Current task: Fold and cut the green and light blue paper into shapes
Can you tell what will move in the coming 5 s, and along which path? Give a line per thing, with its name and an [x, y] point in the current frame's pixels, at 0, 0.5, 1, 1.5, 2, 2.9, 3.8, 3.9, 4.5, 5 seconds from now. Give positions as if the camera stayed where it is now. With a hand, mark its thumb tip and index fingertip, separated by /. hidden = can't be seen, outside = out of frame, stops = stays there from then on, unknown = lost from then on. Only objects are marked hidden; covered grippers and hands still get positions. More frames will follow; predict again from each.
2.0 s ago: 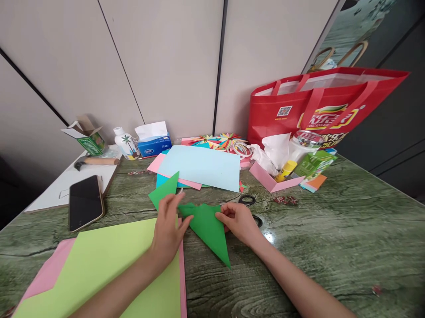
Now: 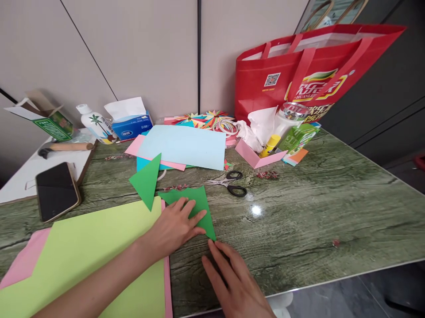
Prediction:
green paper with scalloped edge: [197, 205] [197, 205] [197, 205] [197, 204] [191, 202] [199, 212] [204, 211] [204, 211] [205, 213] [209, 212]
left hand: [202, 229]/[205, 213] [203, 230]/[204, 213] [203, 231]/[205, 212] [192, 224]/[207, 213] [180, 194]/[175, 213] [182, 194]/[180, 191] [174, 192]/[173, 189] [174, 192]/[173, 189] [175, 194]/[173, 192] [171, 191]/[172, 188]
right hand: [218, 276]/[205, 259] [222, 277]/[208, 259] [217, 282]/[206, 265] [232, 225]/[213, 211] [209, 192]/[211, 189] [204, 193]/[206, 191] [208, 192]/[209, 189] [208, 192]/[209, 189] [209, 194]/[210, 191] [214, 193]/[214, 188]

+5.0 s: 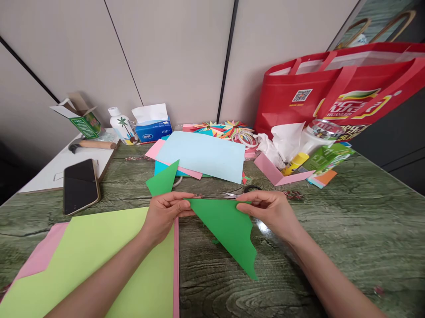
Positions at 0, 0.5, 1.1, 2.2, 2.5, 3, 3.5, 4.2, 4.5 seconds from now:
left hand: [193, 201]/[193, 197] [193, 203]/[191, 200] [192, 201]/[191, 203] [195, 225]/[197, 231] [196, 235]/[192, 241] [201, 247]/[216, 230] [208, 246]/[215, 229] [203, 241]/[213, 228] [209, 238]/[213, 225]
right hand: [236, 208]/[236, 202] [238, 208]/[237, 201] [245, 207]/[245, 204] [240, 269]/[235, 268] [244, 271]/[232, 263] [245, 272]/[240, 271] [241, 267]/[230, 258] [226, 239]/[213, 219] [235, 233]/[221, 215]

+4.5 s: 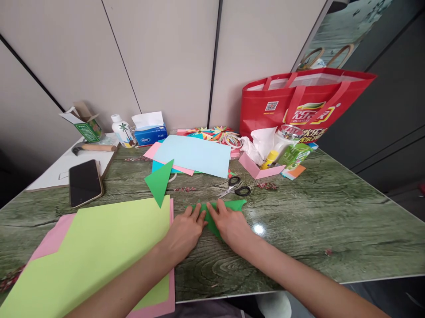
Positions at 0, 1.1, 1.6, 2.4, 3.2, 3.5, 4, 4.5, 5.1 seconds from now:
green paper with scalloped edge: [216, 215] [221, 216] [208, 214] [203, 204] stops
black-handled scissors: [234, 187] [234, 187] [232, 187] [242, 180] [251, 203] [250, 205] [252, 210] [251, 204] [250, 199]
left hand: [200, 223]/[203, 213] [204, 221]/[194, 212] [194, 218]/[184, 207] [225, 240]/[228, 220] [240, 216]/[245, 200] [239, 214]/[243, 200] [239, 216]/[245, 204] [240, 215]/[247, 198] [240, 215]/[249, 199]
right hand: [220, 216]/[210, 203] [249, 210]/[242, 200] [246, 195]/[241, 192] [249, 182]/[246, 187] [258, 204]/[262, 206] [256, 205]/[261, 208] [258, 209]/[264, 211] [259, 208]/[265, 211] [257, 203]/[263, 207]

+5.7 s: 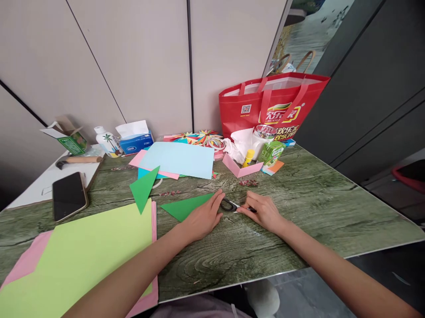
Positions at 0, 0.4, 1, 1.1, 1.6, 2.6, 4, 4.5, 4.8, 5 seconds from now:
black-handled scissors: [236, 207] [236, 197] [236, 202] [236, 204] [236, 205] [243, 188] [229, 212] [229, 210] [229, 208] [228, 214]
left hand: [221, 214]/[227, 194] [222, 214]/[227, 195] [221, 214]/[226, 193] [221, 215]/[226, 193] [222, 215]/[228, 196] [233, 213]/[232, 217] [216, 212]/[225, 204] [214, 214]/[222, 200] [214, 216]/[221, 200] [218, 226]/[223, 204]
right hand: [239, 207]/[246, 209] [238, 202]/[246, 205] [238, 203]/[246, 206] [238, 206]/[246, 209] [238, 207]/[246, 209] [244, 191]/[251, 197] [230, 213]/[238, 213] [231, 213]/[239, 212] [231, 211]/[239, 212] [229, 217]/[238, 216]

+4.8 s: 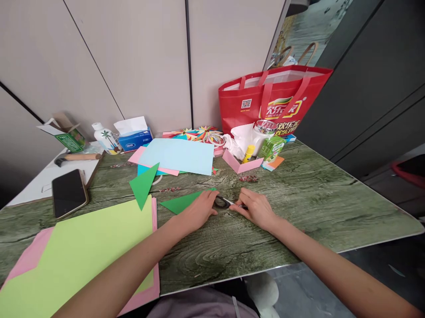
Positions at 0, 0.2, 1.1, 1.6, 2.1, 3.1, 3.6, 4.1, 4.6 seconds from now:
green paper with scalloped edge: [186, 201] [186, 201] [186, 201] [186, 201] [186, 201] [188, 206] [173, 181] [166, 192] [147, 175]
black-handled scissors: [229, 203] [228, 209] [263, 182] [261, 166] [219, 170] [211, 178] [202, 187] [199, 190] [195, 185]
left hand: [214, 211]/[221, 196] [218, 221]/[223, 199] [243, 231]/[231, 198] [254, 221]/[244, 196] outside [184, 207]/[181, 199] [173, 185]/[176, 188] [163, 180]/[159, 194] [162, 178]/[167, 180]
right hand: [231, 207]/[239, 207] [229, 212]/[237, 212] [262, 177]/[262, 183] [263, 167]/[255, 151] [211, 180]/[211, 153] [200, 175]/[205, 177] [188, 189]/[193, 180] [185, 192]/[191, 185] [185, 183]/[187, 180]

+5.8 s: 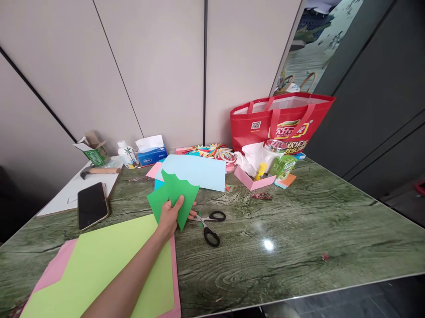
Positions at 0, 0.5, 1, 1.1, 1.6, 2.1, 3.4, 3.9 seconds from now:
green paper with scalloped edge: [181, 195] [180, 194] [179, 194] [179, 193] [179, 195] [189, 201] [183, 199] [182, 200]
black-handled scissors: [208, 224] [208, 224] [208, 224] [206, 224] [211, 220] [216, 195] [218, 213] [219, 215]
left hand: [187, 196]/[190, 201] [186, 196]/[189, 201] [187, 197]/[190, 201] [187, 197]/[190, 201] [188, 197]/[189, 197] [192, 199]/[196, 203] [189, 204]/[194, 203] [191, 208]/[193, 204]

